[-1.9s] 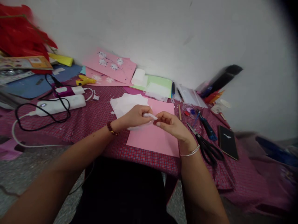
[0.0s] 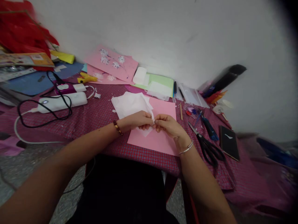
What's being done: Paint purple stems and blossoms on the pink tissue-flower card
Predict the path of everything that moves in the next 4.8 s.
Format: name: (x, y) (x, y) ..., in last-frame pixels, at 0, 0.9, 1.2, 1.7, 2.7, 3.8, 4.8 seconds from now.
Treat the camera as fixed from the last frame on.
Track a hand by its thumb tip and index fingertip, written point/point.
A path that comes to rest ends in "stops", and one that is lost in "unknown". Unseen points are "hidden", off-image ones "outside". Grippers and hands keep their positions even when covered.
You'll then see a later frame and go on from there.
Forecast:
thin white tissue sheet: (147, 126) (145, 129) (145, 129) (145, 129) (144, 130) stops

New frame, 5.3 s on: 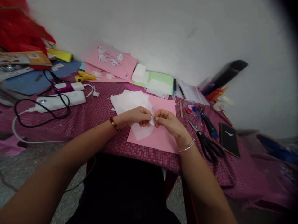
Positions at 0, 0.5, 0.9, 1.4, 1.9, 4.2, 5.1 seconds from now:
thin white tissue sheet: (143, 130) (143, 131) (143, 132) (142, 132) (142, 130) (142, 116) (131, 116)
slim wooden stick tool: (181, 109) (181, 109) (181, 109) (181, 109) (181, 109) (188, 103) (190, 103)
left hand: (149, 121)/(149, 124) (150, 122)/(150, 127) (150, 124)/(151, 127) (151, 123)/(151, 126) (151, 120)/(151, 124) (147, 102)/(151, 102) (151, 102)/(150, 104)
right hand: (155, 120)/(156, 120) (153, 124)/(154, 122) (153, 124)/(155, 122) (152, 123)/(154, 122) (152, 119)/(154, 119) (188, 101)/(183, 100) (174, 97)/(173, 97)

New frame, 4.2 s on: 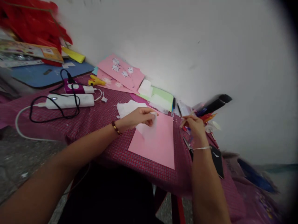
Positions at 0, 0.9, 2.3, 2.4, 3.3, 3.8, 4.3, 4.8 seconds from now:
thin white tissue sheet: (148, 129) (138, 127) (139, 129) (139, 129) (140, 131) stops
left hand: (154, 117)/(157, 118) (158, 118)/(156, 120) (156, 122)/(156, 123) stops
right hand: (185, 121)/(181, 118) (178, 118)/(177, 117) (174, 121)/(169, 122) stops

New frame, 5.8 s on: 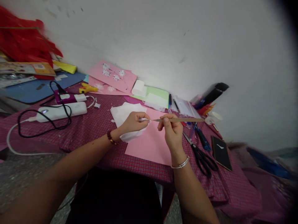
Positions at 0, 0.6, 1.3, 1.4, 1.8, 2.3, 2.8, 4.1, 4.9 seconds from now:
thin white tissue sheet: (134, 134) (134, 134) (134, 135) (134, 135) (134, 135) (137, 130) (139, 136) (141, 141) (142, 142)
slim wooden stick tool: (179, 120) (177, 120) (175, 119) (175, 119) (175, 119) (174, 116) (171, 118) (162, 128) (170, 122)
left hand: (148, 122)/(149, 124) (148, 122)/(150, 124) (148, 122)/(149, 123) (148, 122)/(149, 123) (150, 123)/(149, 123) (133, 120)/(133, 121) (152, 124)/(150, 128) (149, 125)/(146, 127) (151, 124)/(150, 127)
right hand: (165, 118)/(162, 119) (163, 118)/(160, 120) (160, 118)/(156, 120) (160, 119)/(156, 120) (160, 119)/(156, 121) (163, 116)/(161, 119) (160, 118)/(157, 119) (151, 126)/(147, 125) (156, 122)/(153, 122)

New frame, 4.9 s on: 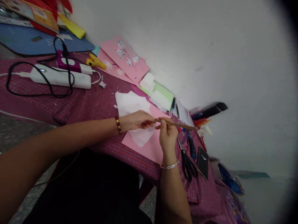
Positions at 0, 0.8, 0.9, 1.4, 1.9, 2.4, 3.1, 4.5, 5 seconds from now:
slim wooden stick tool: (176, 124) (178, 122) (178, 122) (172, 126) (172, 125) (179, 122) (177, 123) (189, 125) (180, 122)
left hand: (155, 121)/(155, 123) (153, 122)/(151, 123) (153, 122)/(152, 123) (153, 122)/(152, 122) (153, 122)/(150, 123) (153, 122)/(151, 123) (153, 124)/(151, 124) (155, 128)/(154, 129) (154, 125)/(153, 126)
right hand: (163, 120)/(159, 119) (166, 119)/(161, 119) (166, 119)/(161, 119) (160, 122)/(155, 120) (159, 122)/(155, 120) (166, 119)/(162, 119) (164, 121)/(160, 120) (176, 122)/(170, 122) (169, 121)/(163, 121)

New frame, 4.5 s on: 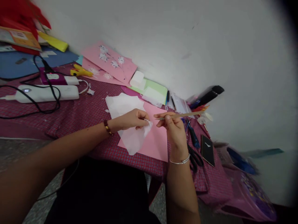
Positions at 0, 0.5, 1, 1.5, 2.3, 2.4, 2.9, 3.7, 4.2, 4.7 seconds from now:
thin white tissue sheet: (135, 137) (137, 135) (139, 134) (140, 133) (138, 135) (139, 134) (138, 134) (141, 134) (141, 128) (139, 130)
slim wooden stick tool: (180, 116) (171, 115) (171, 115) (172, 114) (178, 112) (172, 107) (157, 111) (161, 110) (163, 109) hidden
left hand: (148, 125)/(147, 126) (147, 122)/(147, 123) (149, 111)/(147, 123) (149, 121)/(144, 124) (147, 121)/(145, 123) (147, 119)/(145, 122) (146, 108)/(145, 114) (152, 120)/(147, 124) (147, 115)/(142, 117) (146, 115)/(143, 117)
right hand: (166, 115)/(161, 117) (160, 115)/(155, 117) (160, 114)/(155, 116) (163, 113)/(159, 115) (166, 114)/(164, 113) (164, 115)/(161, 116) (151, 120)/(155, 122) (150, 118)/(155, 119) (153, 116)/(156, 118) (150, 126)/(146, 121)

